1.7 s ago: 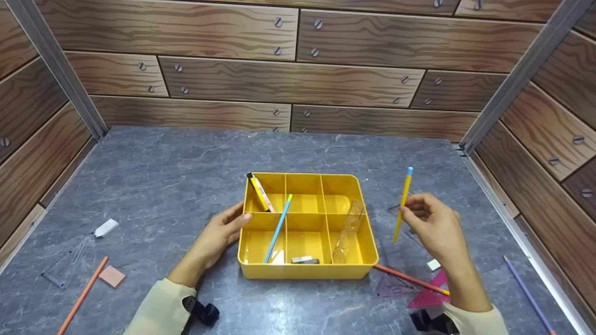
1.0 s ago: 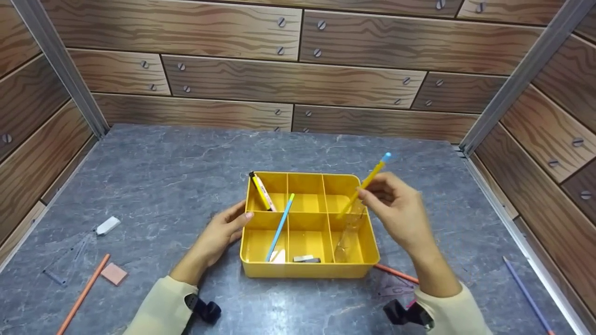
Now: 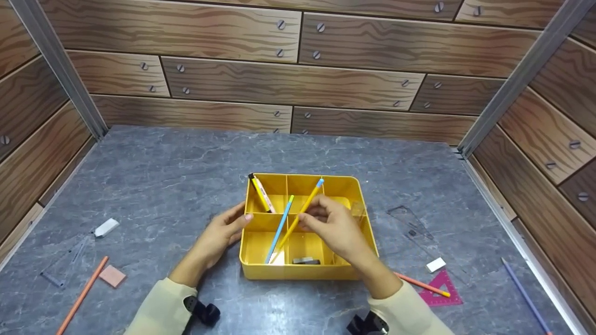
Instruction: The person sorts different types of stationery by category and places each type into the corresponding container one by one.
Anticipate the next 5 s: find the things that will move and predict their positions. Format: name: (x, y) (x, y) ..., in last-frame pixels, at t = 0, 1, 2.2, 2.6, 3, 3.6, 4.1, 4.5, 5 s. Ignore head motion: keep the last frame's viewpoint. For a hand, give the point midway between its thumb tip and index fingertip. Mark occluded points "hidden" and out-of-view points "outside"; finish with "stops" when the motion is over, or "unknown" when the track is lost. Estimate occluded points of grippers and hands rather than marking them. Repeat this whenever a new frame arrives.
yellow pencil with blue end: (298, 219) (281, 229) stops
orange pencil with yellow end: (414, 282) (414, 282) (414, 282) (414, 282) (414, 282) (414, 282) (414, 282) (404, 268) (392, 253)
right hand: (309, 218) (300, 229) (332, 226) (353, 223) (369, 224) (382, 230) (383, 248) (378, 269) (380, 268)

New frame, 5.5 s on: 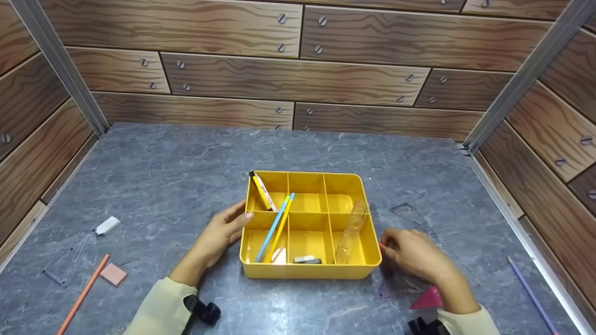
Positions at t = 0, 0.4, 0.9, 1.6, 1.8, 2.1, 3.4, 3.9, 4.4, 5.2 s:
orange pencil with yellow end: (382, 246) (386, 235) (404, 247) (396, 237) (394, 234) (383, 230) (387, 224) (385, 221) (379, 211) (346, 202)
right hand: (388, 251) (388, 238) (388, 227) (383, 218) (383, 216) (385, 216) (392, 213) (389, 218) (386, 221) (356, 209)

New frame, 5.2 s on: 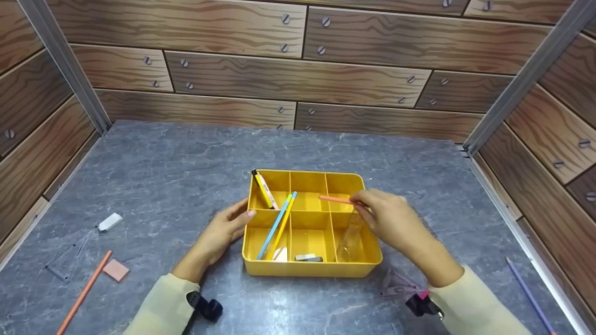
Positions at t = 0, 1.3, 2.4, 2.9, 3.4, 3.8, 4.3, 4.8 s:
orange pencil with yellow end: (348, 201) (283, 218) (276, 229) stops
right hand: (358, 209) (286, 230) (334, 224) (363, 229) (382, 240) (390, 248) (392, 265) (391, 278)

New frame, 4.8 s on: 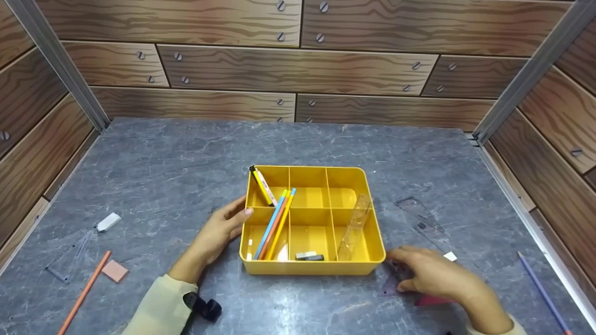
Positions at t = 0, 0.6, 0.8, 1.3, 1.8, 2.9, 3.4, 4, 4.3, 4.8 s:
translucent purple set square: (395, 281) (396, 284) (396, 284) (396, 285) (400, 284) (397, 275) (401, 276) (407, 265) (407, 257) (409, 224)
right hand: (395, 275) (402, 280) (403, 281) (407, 280) (410, 273) (414, 270) (416, 270) (417, 257) (416, 248) (422, 224)

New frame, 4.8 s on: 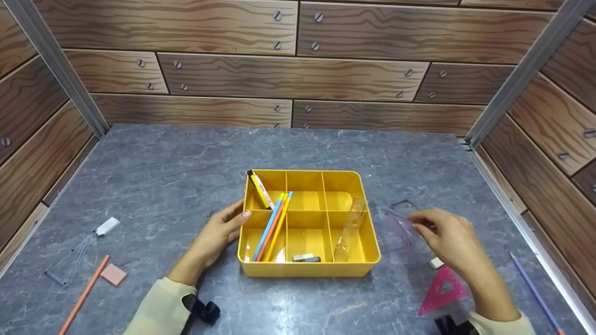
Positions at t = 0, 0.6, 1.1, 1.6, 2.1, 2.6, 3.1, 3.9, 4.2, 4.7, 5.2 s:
translucent purple set square: (402, 225) (383, 206) (375, 211) (360, 206) (349, 219) (345, 231) (349, 242) stops
right hand: (416, 225) (401, 208) (391, 209) (381, 209) (367, 218) (361, 229) (366, 227) (398, 211) (404, 212) (408, 215) (412, 217)

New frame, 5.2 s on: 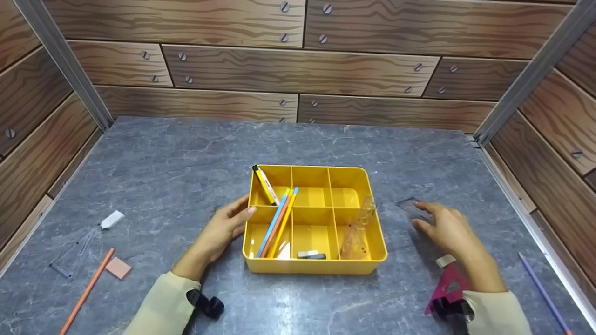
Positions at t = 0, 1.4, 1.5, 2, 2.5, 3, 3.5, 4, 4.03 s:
right hand: (419, 215) (417, 219) (417, 221) (423, 229) (422, 227) (422, 216) (419, 203) (414, 198) (414, 198)

